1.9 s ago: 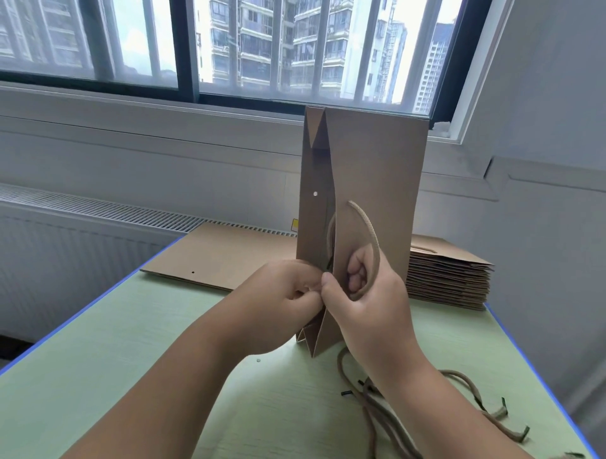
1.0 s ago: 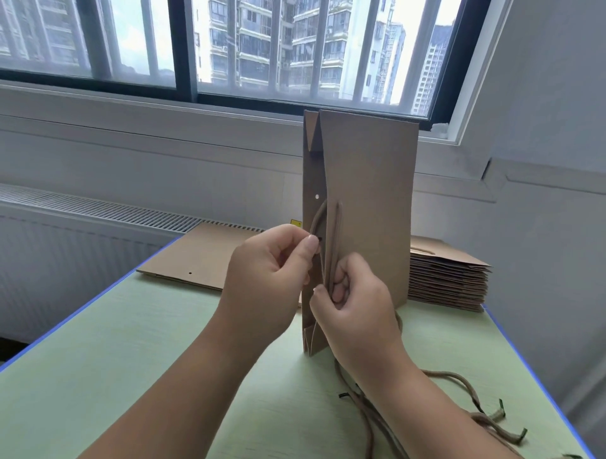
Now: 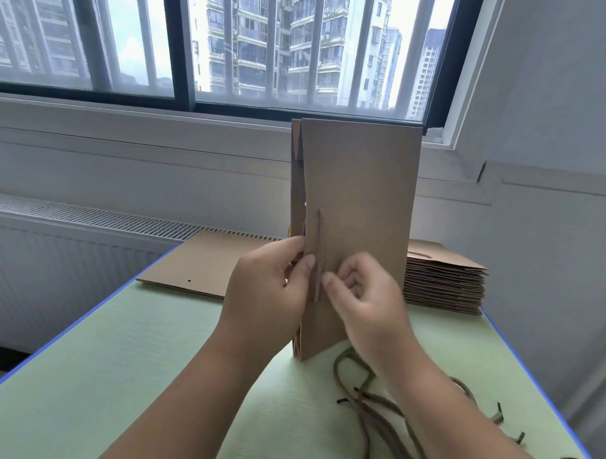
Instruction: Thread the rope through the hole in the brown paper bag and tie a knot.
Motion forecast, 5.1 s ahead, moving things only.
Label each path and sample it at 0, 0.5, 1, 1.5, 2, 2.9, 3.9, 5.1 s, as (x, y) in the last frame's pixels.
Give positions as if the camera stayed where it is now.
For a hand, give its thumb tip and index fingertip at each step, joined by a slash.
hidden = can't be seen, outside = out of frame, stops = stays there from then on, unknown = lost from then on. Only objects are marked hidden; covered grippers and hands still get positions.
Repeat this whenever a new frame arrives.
brown paper bag: (354, 232) (367, 210) (402, 251) (348, 211) (340, 218) (326, 224) (334, 221) (341, 215)
brown rope with black tips: (319, 254) (302, 240) hidden hidden hidden hidden hidden hidden
brown rope with black tips: hidden (399, 351) (399, 351) (399, 351) (399, 351) (378, 341) (311, 305) (317, 317)
left hand: (306, 256)/(313, 263) (286, 241)/(307, 235) (289, 243)/(304, 231) (270, 230)/(293, 236) (270, 242)/(288, 235) (273, 243)/(283, 225) (279, 247)/(302, 197) (292, 218)/(312, 222)
right hand: (323, 274)/(340, 285) (433, 235)/(425, 230) (468, 213)/(458, 215) (434, 244)/(425, 211) (403, 260)/(399, 246) (361, 295)/(351, 294) (305, 213)/(299, 209) (317, 221)/(312, 224)

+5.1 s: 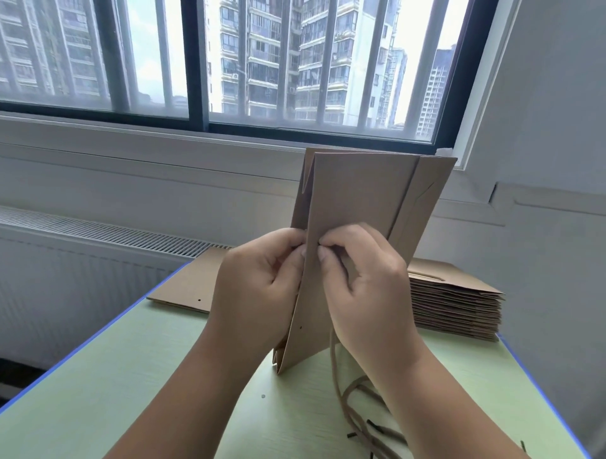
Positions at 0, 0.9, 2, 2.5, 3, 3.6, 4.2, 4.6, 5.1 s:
brown paper bag: (355, 241) (346, 249) (350, 246) (352, 246) (359, 247) (364, 247) (372, 242) (371, 245) (359, 249)
brown rope with black tips: (333, 350) (314, 283) (334, 284) (332, 283) (336, 280) (335, 279) (353, 272) (346, 273) (321, 277)
left hand: (306, 244)/(326, 248) (289, 287)/(301, 297) (298, 293)/(311, 296) (296, 295)/(311, 300) (292, 306)/(315, 306) (282, 312)/(316, 312) (299, 310)/(321, 313) (302, 307)/(315, 321) (286, 272)/(297, 271)
right hand: (330, 246)/(326, 249) (310, 313)/(321, 329) (312, 355)/(305, 355) (315, 330)/(314, 339) (310, 326)/(315, 335) (304, 325)/(323, 327) (305, 303)/(337, 320) (304, 307)/(335, 318) (303, 306)/(321, 317)

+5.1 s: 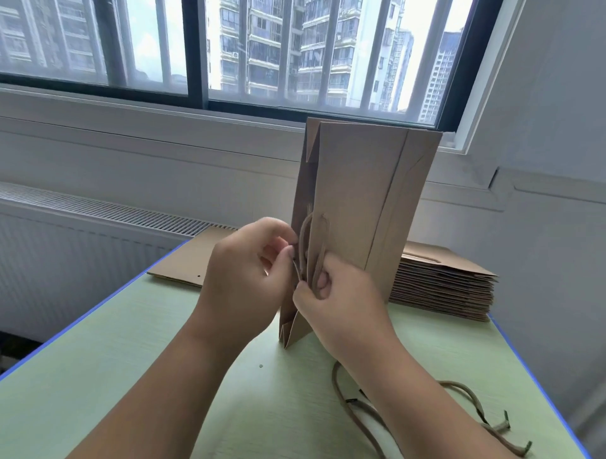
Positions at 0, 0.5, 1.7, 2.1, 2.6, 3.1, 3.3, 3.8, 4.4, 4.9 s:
brown paper bag: (358, 225) (350, 226) (353, 233) (358, 228) (379, 183) (423, 192) (417, 198) (435, 229) (405, 210) (399, 202)
brown rope with black tips: (320, 251) (311, 251) (289, 248) (291, 241) (286, 205) hidden hidden hidden hidden hidden
left hand: (285, 247)/(297, 245) (284, 243)/(298, 237) (282, 244)/(286, 221) (283, 246)/(288, 242) (277, 219)/(280, 207) (295, 207)/(308, 202) (304, 192)/(312, 189) (350, 212)/(349, 215) (316, 230)/(308, 191) (306, 232)/(314, 197)
right hand: (301, 280)/(319, 291) (295, 281)/(317, 291) (417, 246)/(413, 249) (420, 245)/(418, 249) (462, 215)/(464, 220) (482, 215)/(494, 215) (493, 207)/(534, 178) (492, 231)/(484, 225) (506, 228)/(505, 210) (487, 221)/(483, 211)

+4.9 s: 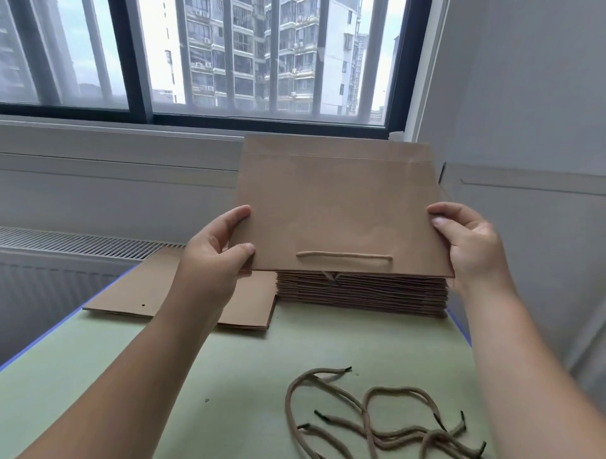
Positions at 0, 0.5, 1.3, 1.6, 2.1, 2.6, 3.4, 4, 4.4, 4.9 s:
brown paper bag: (341, 208) (360, 242) (353, 253) (346, 253) (358, 252) (357, 252) (358, 258) (351, 252) (349, 247) (347, 246)
brown rope with black tips: (345, 255) (364, 252) (372, 258) (365, 252) (367, 253) (362, 257) (355, 268) (361, 258) (362, 252) (361, 249)
left hand: (249, 248)/(251, 211) (302, 246)/(286, 221) (329, 270)/(332, 258) (363, 291)/(348, 267) (322, 277)/(325, 255) (315, 258)/(321, 264) (344, 294)/(344, 263) (338, 294)/(337, 275) (346, 302)/(343, 272) (364, 295)/(353, 253)
right hand: (431, 219)/(424, 211) (450, 232)/(445, 227) (408, 249)/(416, 262) (403, 256)/(413, 264) (410, 261)/(419, 266) (414, 269)/(416, 264) (381, 298)/(364, 265) (386, 262)/(386, 254) (385, 258)/(387, 260) (386, 254)/(389, 261)

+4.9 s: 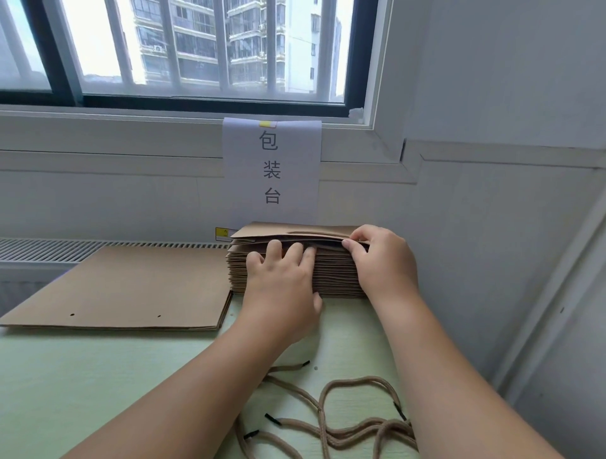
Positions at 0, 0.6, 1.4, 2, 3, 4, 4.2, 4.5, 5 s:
brown paper bag: (303, 232) (305, 231) (303, 231) (312, 241) stops
brown rope with black tips: (317, 234) (319, 236) (317, 234) (319, 251) (319, 240) stops
brown rope with black tips: hidden hidden hidden hidden (323, 339) (277, 309) (292, 293) (278, 317) (274, 347)
bunch of brown ropes: (327, 415) (327, 415) (327, 415) (327, 415) (326, 398) (287, 382) stops
left hand: (323, 283)/(310, 239) (327, 283)/(321, 257) (345, 287)/(335, 248) (294, 285)/(289, 241) (334, 384)/(338, 376) (254, 302)/(254, 312) (231, 302)/(237, 311) (236, 302)/(244, 304) (217, 305)/(210, 285)
right hand: (346, 237)/(350, 244) (346, 241)/(349, 248) (348, 239)/(349, 246) (343, 260)/(348, 263) (311, 316)/(320, 325) (283, 330)/(290, 347) (309, 295)/(309, 317) (291, 321)/(287, 292) (267, 312)/(255, 324)

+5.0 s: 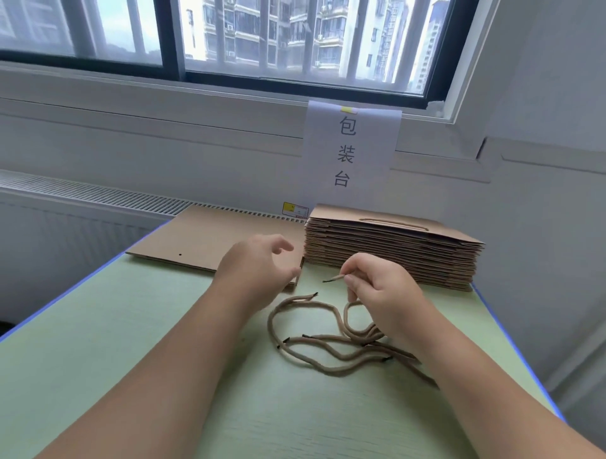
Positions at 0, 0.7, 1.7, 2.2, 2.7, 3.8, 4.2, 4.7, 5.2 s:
brown paper bag: (213, 238) (203, 226) (356, 167) (339, 194) (344, 177) (305, 175) (323, 171) (350, 202) (359, 201)
brown rope with black tips: (352, 305) (344, 316) (396, 292) (389, 291) (384, 292) (368, 303) (387, 305) (394, 300) (365, 309)
left hand: (301, 264)/(294, 247) (266, 221)/(264, 233) (357, 250)/(353, 258) (276, 218)/(294, 189) (267, 214)/(279, 191) (230, 181)/(230, 172) (256, 182)/(258, 166) (289, 199)/(304, 167) (298, 210)/(312, 169)
right hand: (347, 276)/(339, 282) (340, 273)/(330, 279) (403, 213)/(404, 219) (394, 231)/(385, 234) (379, 243)/(375, 245) (368, 251)/(358, 252) (368, 254)/(365, 254) (349, 210)/(341, 210) (312, 181)/(317, 200)

